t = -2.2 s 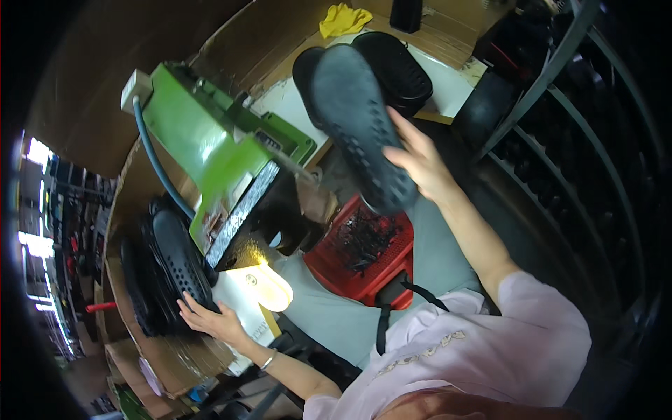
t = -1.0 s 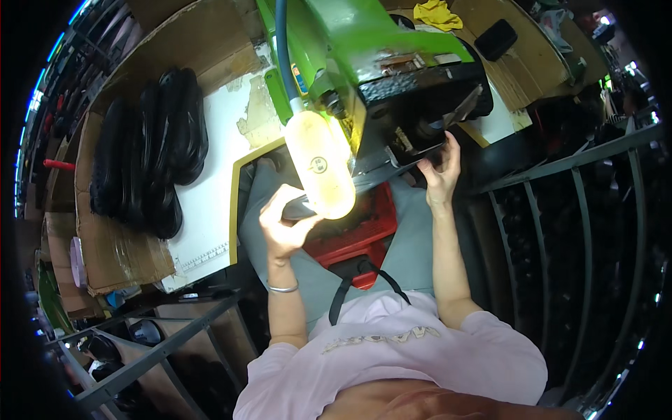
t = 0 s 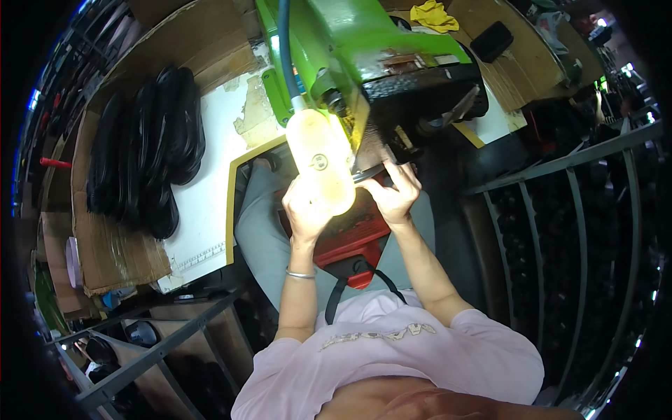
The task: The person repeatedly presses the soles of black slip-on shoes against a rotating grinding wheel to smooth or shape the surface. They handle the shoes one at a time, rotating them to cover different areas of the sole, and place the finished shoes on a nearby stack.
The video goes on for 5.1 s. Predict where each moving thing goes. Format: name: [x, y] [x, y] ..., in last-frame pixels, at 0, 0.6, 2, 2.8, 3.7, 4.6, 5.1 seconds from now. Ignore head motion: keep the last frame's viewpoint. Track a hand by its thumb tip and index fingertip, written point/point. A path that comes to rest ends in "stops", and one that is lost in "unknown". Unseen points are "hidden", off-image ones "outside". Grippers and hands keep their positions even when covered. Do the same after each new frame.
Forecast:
black perforated shoe sole: [352, 176] [365, 179] [317, 196] [366, 181] [312, 204] [360, 209] [371, 209]
left hand: [331, 187]/[323, 179] [351, 186]/[336, 178] [270, 219]/[265, 212] [362, 194]/[341, 177] [247, 246]/[233, 229] [310, 235]/[293, 221] [306, 220]/[310, 221]
right hand: [355, 176]/[379, 156] [398, 181]/[405, 170] [353, 191]/[379, 157] [407, 177]/[410, 174] [367, 185]/[389, 167] [422, 197]/[435, 181] [427, 197]/[436, 181]

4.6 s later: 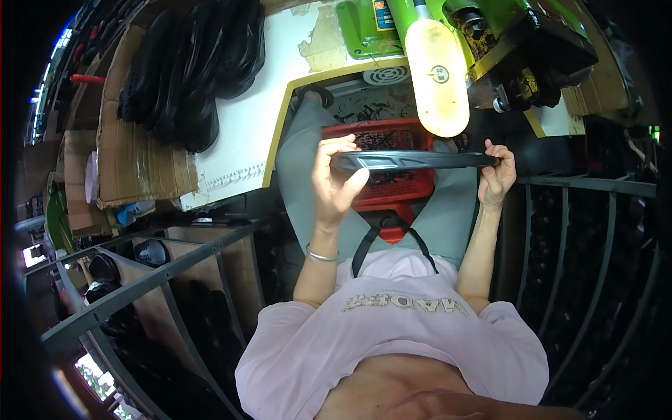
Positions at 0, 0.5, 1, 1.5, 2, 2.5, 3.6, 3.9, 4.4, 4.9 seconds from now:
black perforated shoe sole: [413, 161] [423, 164] [420, 166] [422, 167] [420, 170] [418, 171] [369, 163] hidden hidden hidden
black perforated shoe sole: hidden hidden hidden hidden hidden hidden [235, 56] [379, 162] [470, 126] [397, 135]
left hand: [366, 171]/[351, 152] [364, 155]/[367, 158] [372, 161]/[370, 159] [378, 170]/[368, 160] [366, 180]/[363, 167] [356, 176]/[361, 168] [221, 104]/[211, 93] [324, 213]/[314, 196] [414, 148]/[401, 122] [331, 158]/[309, 141]
right hand: [481, 165]/[496, 154] [483, 167]/[494, 155] [485, 172]/[496, 160] [485, 175]/[499, 163] [481, 175]/[496, 163] [478, 175]/[491, 163] [439, 170]/[444, 157] [450, 155]/[453, 118] [517, 128]/[547, 116] [451, 129]/[489, 100]

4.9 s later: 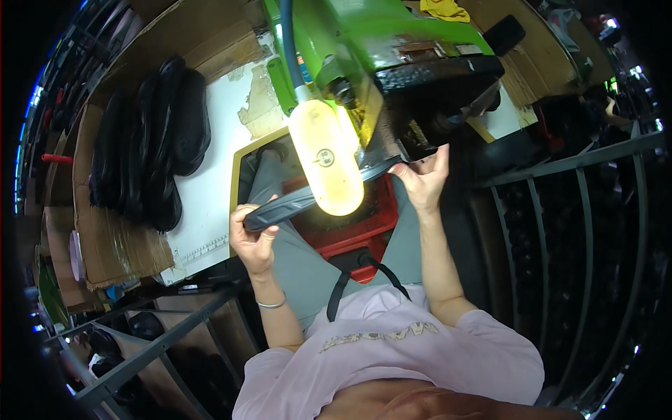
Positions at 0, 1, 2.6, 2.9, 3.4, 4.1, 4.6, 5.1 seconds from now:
black perforated shoe sole: [336, 189] [371, 177] [317, 193] [361, 183] [379, 179] [366, 183] [432, 65] [411, 37]
left hand: [280, 224]/[258, 211] [361, 180]/[347, 173] [261, 213]/[250, 211] [348, 187]/[332, 168] [364, 188]/[344, 170] [278, 230]/[258, 216] [245, 161]/[220, 155] [176, 173]/[172, 153]
right hand: [388, 169]/[423, 127] [375, 180]/[369, 170] [371, 181]/[391, 150] [359, 182]/[381, 150] [402, 173]/[407, 165] [391, 169]/[426, 142] [419, 82]/[427, 60] [403, 54]/[409, 43]

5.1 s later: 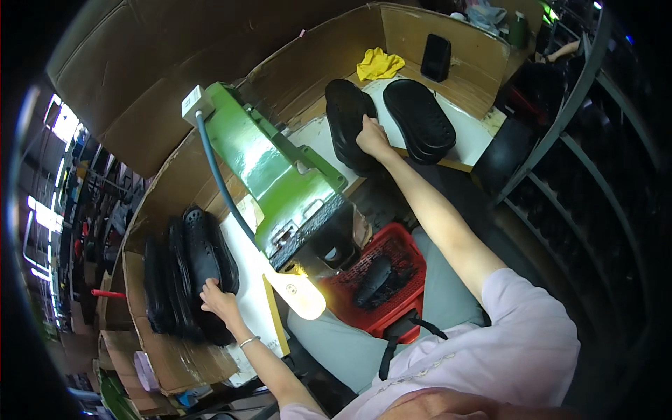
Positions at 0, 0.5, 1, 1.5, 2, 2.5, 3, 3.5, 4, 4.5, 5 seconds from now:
black perforated shoe sole: [205, 255] [328, 309] [382, 266] [367, 254] [337, 285] [335, 281] [372, 256] [370, 256] [327, 294] [346, 270] [360, 265]
left hand: [221, 300]/[212, 285] [305, 345]/[292, 346] [344, 314]/[336, 312] [337, 285]/[320, 281] [312, 319]/[296, 317] [355, 273]/[335, 262] [375, 263]/[352, 260] [346, 289]/[323, 283] [306, 324]/[292, 314] [353, 271]/[345, 267] [356, 268]/[346, 267]
right hand: [360, 134]/[361, 120] [379, 231]/[373, 216] [408, 250]/[432, 196] [405, 220]/[425, 178] [373, 267]/[396, 215] [364, 267]/[369, 241] [400, 233]/[399, 225] [426, 206]/[441, 190] [358, 264]/[373, 233] [352, 267]/[359, 231] [388, 247]/[380, 242]

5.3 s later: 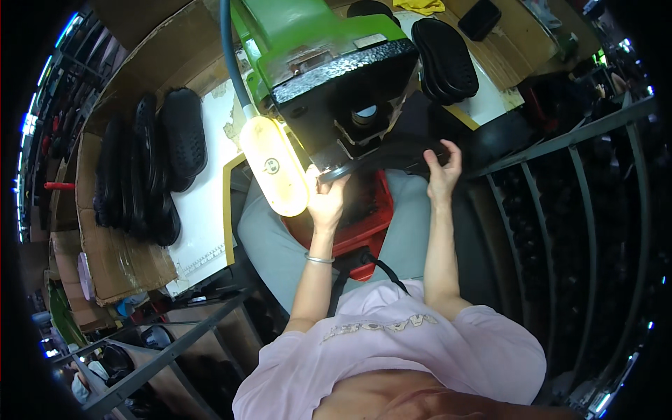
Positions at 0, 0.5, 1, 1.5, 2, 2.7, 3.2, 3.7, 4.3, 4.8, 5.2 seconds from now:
black perforated shoe sole: [383, 157] [340, 178] [365, 206] [487, 54] [457, 53] stops
black perforated shoe sole: [184, 133] [184, 133] [184, 133] [188, 131] [300, 228] [340, 174] [312, 188] [337, 170] [391, 156] [341, 182] [313, 193]
left hand: [347, 174]/[332, 168] [291, 200]/[272, 199] [253, 227]/[235, 203] [204, 168]/[195, 152] [267, 273]/[252, 259] [283, 224]/[270, 196] [274, 224]/[265, 210] [330, 181]/[319, 176] [344, 177]/[324, 171] [266, 214]/[255, 206] [274, 219]/[267, 214]
right hand: [424, 152]/[443, 141] [400, 164]/[428, 135] [435, 212]/[454, 186] [494, 88]/[489, 72] [444, 113]/[442, 95] [387, 150]/[411, 116] [348, 169]/[367, 143] [356, 166]/[361, 143] [438, 151]/[459, 136] [401, 155]/[424, 120] [345, 175]/[357, 155]

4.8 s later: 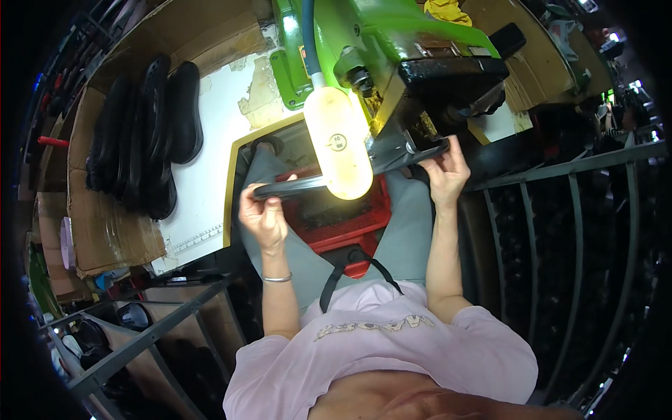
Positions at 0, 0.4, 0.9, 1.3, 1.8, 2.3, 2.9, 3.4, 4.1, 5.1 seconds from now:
black perforated shoe sole: [430, 24] [430, 24] [430, 24] [430, 24] [430, 24] [430, 24] [433, 36] [470, 57] [471, 60] hidden
black perforated shoe sole: [357, 175] [325, 183] [360, 167] [409, 160] [339, 180] [493, 161] [500, 64] [527, 76] [516, 97] [516, 97]
stack of black soles: [429, 43] [429, 43] [429, 43] [429, 43] [429, 43] [429, 43] [433, 44] [470, 67] [474, 77] hidden
stack of black soles: [482, 81] [482, 81] [482, 81] [482, 81] [482, 81] [482, 81] [473, 78] [503, 91] [509, 107] [509, 107]
left hand: [275, 198]/[263, 188] [274, 206]/[268, 199] [358, 177]/[340, 165] [366, 180]/[341, 161] [278, 210]/[259, 194] [412, 233]/[402, 211] [393, 46]/[356, 38] [437, 85]/[427, 61] [323, 160]/[310, 146] [116, 166]/[111, 145]
right hand: [417, 158]/[444, 127] [360, 169]/[378, 151] [360, 167]/[361, 145] [437, 159]/[452, 154] [383, 168]/[411, 147] [466, 201]/[484, 161] [490, 70]/[491, 63] [509, 85]/[502, 84] [549, 161]/[551, 154] [424, 187]/[426, 180]

